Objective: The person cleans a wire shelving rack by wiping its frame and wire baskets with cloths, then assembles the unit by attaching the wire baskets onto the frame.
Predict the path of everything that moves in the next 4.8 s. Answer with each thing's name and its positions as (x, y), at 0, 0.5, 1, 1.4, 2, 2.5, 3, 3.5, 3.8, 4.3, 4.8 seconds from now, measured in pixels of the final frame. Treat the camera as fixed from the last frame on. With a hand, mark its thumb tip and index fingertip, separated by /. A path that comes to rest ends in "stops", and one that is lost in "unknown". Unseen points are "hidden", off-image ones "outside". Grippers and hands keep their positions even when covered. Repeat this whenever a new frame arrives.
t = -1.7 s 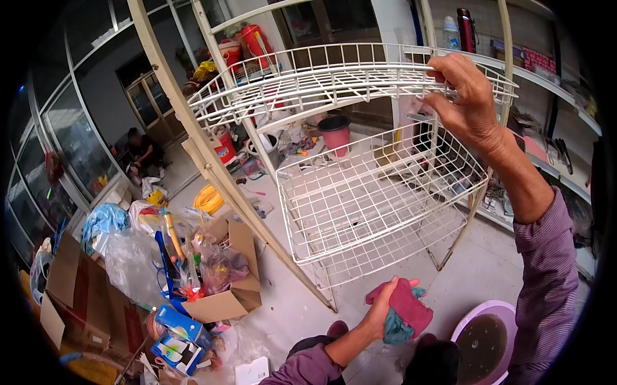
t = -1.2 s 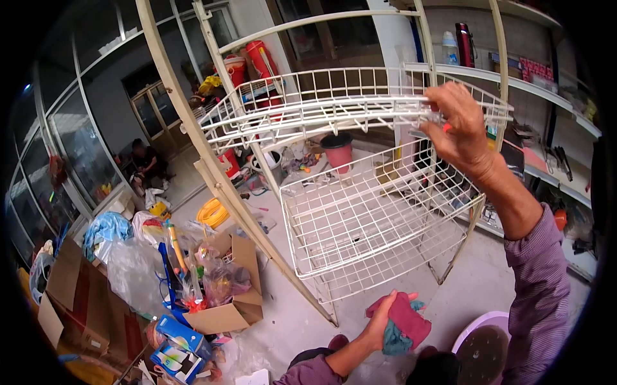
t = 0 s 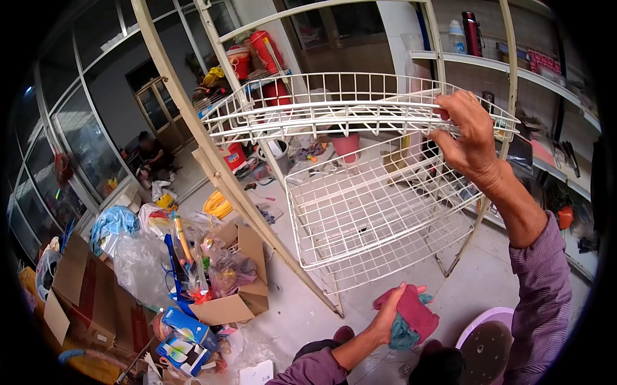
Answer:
white wire basket: (357, 109) (350, 100) (349, 108) (352, 91) (365, 86) (371, 89) (373, 112) (383, 121) (415, 131) (431, 133) (429, 135)
bunch of pink and teal cloths: (409, 316) (408, 315) (408, 314) (307, 294) (151, 167) (185, 239) (318, 326) (375, 220) (394, 200) (383, 185) (385, 179)
left hand: (404, 283)/(425, 288) (404, 283)/(425, 288) (402, 283)/(424, 288) (272, 270)/(297, 262) (156, 130)/(155, 96) (192, 201)/(193, 167) (333, 294)/(330, 271) (360, 149)/(364, 164) (378, 113)/(391, 135) (359, 115)/(376, 129) (361, 114)/(383, 127)
right hand: (439, 130)/(440, 108) (442, 122)/(441, 92) (440, 137)/(441, 110) (442, 111)/(443, 83) (434, 99)/(431, 66) (439, 100)/(435, 80) (439, 138)/(437, 117) (438, 147)/(433, 130) (437, 153)/(434, 140) (434, 150)/(439, 143) (468, 200)/(483, 179)

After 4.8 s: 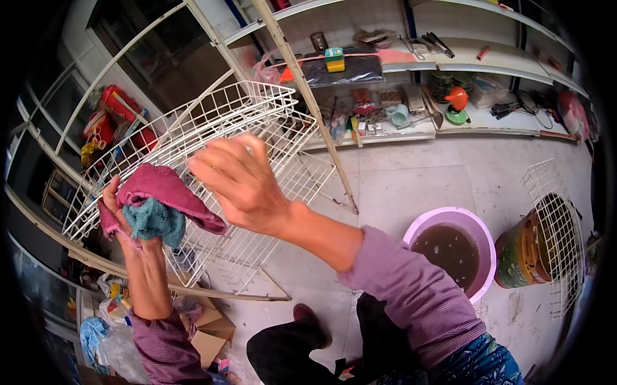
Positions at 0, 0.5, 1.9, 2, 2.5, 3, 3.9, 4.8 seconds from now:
white wire basket: (178, 144) (179, 144) (145, 101) (141, 100) (135, 94) (141, 97) (142, 98) (154, 92)
bunch of pink and teal cloths: (159, 205) (158, 206) (140, 169) (142, 158) (137, 137) (148, 145) (149, 157) (152, 163)
left hand: (114, 178)/(135, 171) (113, 181)/(134, 174) (94, 151)/(109, 142) (93, 146)/(107, 136) (93, 120)/(108, 113) (104, 127)/(126, 112) (102, 131)/(134, 117) (105, 132)/(143, 124)
right hand: (218, 183)/(198, 165) (246, 143)/(274, 123) (205, 63)/(212, 54) (201, 56)/(208, 50) (195, 39)/(210, 39) (203, 39)/(212, 43) (206, 48)/(214, 48) (230, 74)/(250, 52)

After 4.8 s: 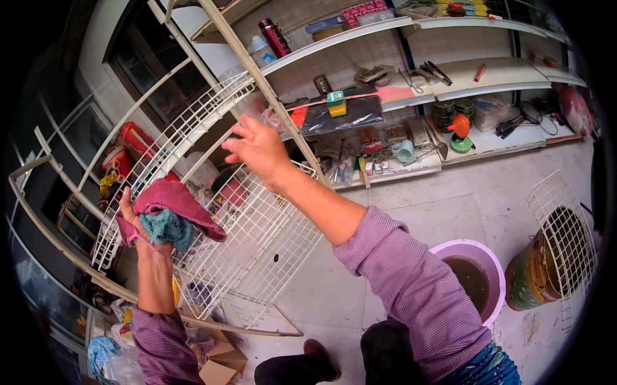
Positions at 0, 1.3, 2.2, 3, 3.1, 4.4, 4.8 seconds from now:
white wire basket: (166, 154) (169, 151) (193, 136) stops
bunch of pink and teal cloths: (168, 216) (177, 196) (270, 302) (541, 267) (567, 253) (573, 257) (573, 257)
left hand: (126, 188)/(159, 183) (143, 164)/(173, 161) (238, 274)/(258, 266) (251, 331)/(264, 326) (253, 333)/(265, 328) outside outside
right hand: (228, 143)/(246, 116) (218, 111)/(232, 102) (260, 319)/(249, 275) (549, 266)/(552, 250) (575, 250)/(579, 235) (317, 336)/(315, 335) (313, 341)/(314, 336)

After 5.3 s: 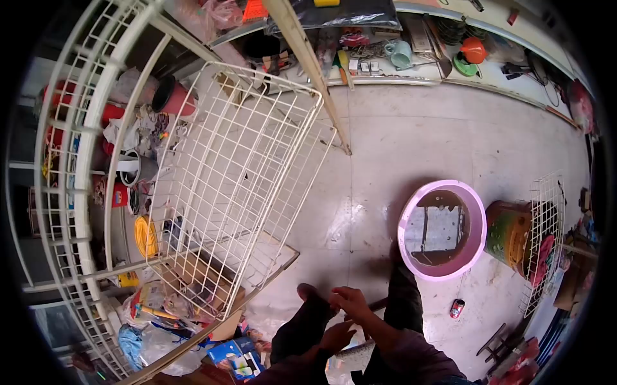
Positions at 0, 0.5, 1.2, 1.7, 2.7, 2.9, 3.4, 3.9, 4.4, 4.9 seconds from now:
white wire basket: (75, 183) (75, 183) (75, 183) (75, 183) (62, 232) (64, 230) (66, 230) (73, 227) stops
left hand: (356, 332)/(354, 323) (373, 342)/(373, 333) (146, 367)/(156, 333) (102, 345)/(110, 330) (111, 373)/(112, 342) (111, 371)/(114, 342) (108, 364)/(112, 336) (111, 361)/(115, 335) (114, 360)/(117, 335) (107, 356)/(113, 332)
right hand: (332, 298)/(330, 293) (361, 304)/(358, 293) (61, 157)/(210, 83) (72, 28)/(114, 48) unknown

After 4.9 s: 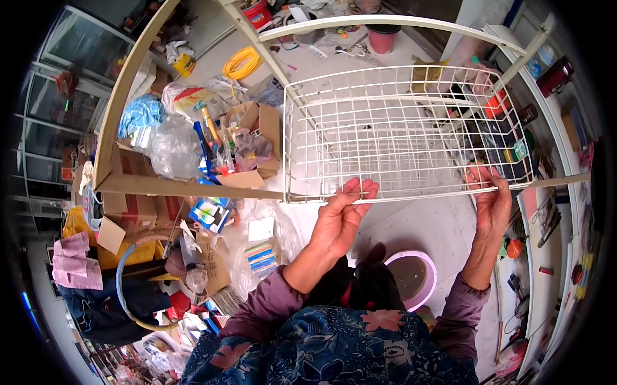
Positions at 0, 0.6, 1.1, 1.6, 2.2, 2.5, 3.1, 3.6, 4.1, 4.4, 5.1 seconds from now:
right hand: (494, 177)/(489, 166) (495, 187)/(491, 173) (500, 189)/(496, 173) (499, 187)/(495, 175) (497, 190)/(492, 173) (497, 192)/(492, 175) (493, 195)/(489, 177) (492, 196)/(489, 178) (493, 195)/(493, 178) (493, 196)/(492, 178) (488, 181)/(484, 167)

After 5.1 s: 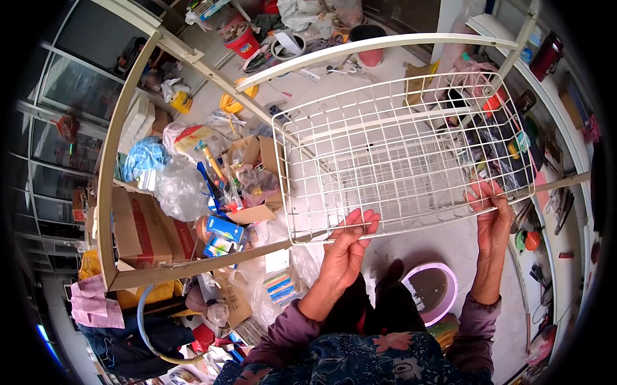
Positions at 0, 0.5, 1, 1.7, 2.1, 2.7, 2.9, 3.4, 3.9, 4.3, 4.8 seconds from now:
white wire basket: (403, 157) (423, 152) (426, 155) (423, 155) (428, 152) (431, 153) (431, 152) (427, 153) (424, 156) (431, 154) (431, 157)
left hand: (361, 231)/(361, 212) (354, 228)/(358, 212) (351, 226)/(356, 210) (346, 225)/(353, 212) (351, 225)/(356, 211) (346, 226)/(352, 212) (346, 227)/(352, 211) (347, 227)/(353, 212) (348, 227)/(353, 213) (347, 223)/(353, 211) (336, 218)/(363, 219)

